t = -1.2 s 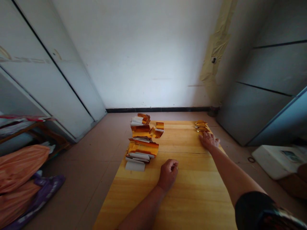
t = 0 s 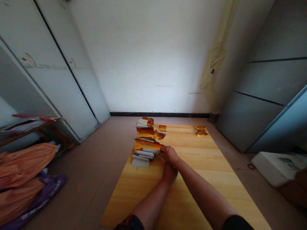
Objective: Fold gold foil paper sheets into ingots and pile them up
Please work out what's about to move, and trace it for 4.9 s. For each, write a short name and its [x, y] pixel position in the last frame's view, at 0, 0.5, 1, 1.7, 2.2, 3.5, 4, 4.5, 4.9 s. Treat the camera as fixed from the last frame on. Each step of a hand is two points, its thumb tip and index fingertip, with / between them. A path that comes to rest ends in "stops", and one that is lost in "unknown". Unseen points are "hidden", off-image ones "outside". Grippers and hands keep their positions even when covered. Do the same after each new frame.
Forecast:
gold foil paper sheet with white back: [149, 146] [184, 150] [186, 168] [176, 173] [177, 172] [174, 166] [174, 164] [175, 165] [176, 165]
left hand: [177, 163]/[177, 161] [179, 166]/[177, 159] [177, 161]/[173, 151] [169, 168]/[175, 159] [175, 189]/[177, 181] [170, 165]/[170, 159] [170, 166]/[171, 164] [171, 167]/[174, 165] [172, 169]/[175, 165]
right hand: [161, 154]/[161, 156] [182, 156]/[184, 157] [178, 177]/[178, 174] [178, 188]/[176, 173] [179, 191]/[177, 173] [181, 160]/[183, 164] [180, 160]/[183, 163] [181, 161]/[182, 163] [184, 160]/[184, 161]

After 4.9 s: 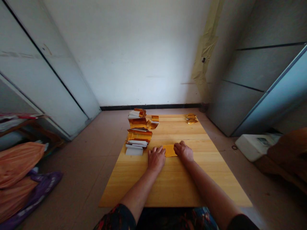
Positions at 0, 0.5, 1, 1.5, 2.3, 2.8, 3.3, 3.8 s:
right hand: [176, 146]/[175, 147] [168, 155]/[172, 144] [169, 155]/[173, 145] [177, 155]/[177, 144] [177, 157]/[174, 153] [175, 155]/[173, 155] [174, 154]/[173, 153] [174, 154]/[172, 155]

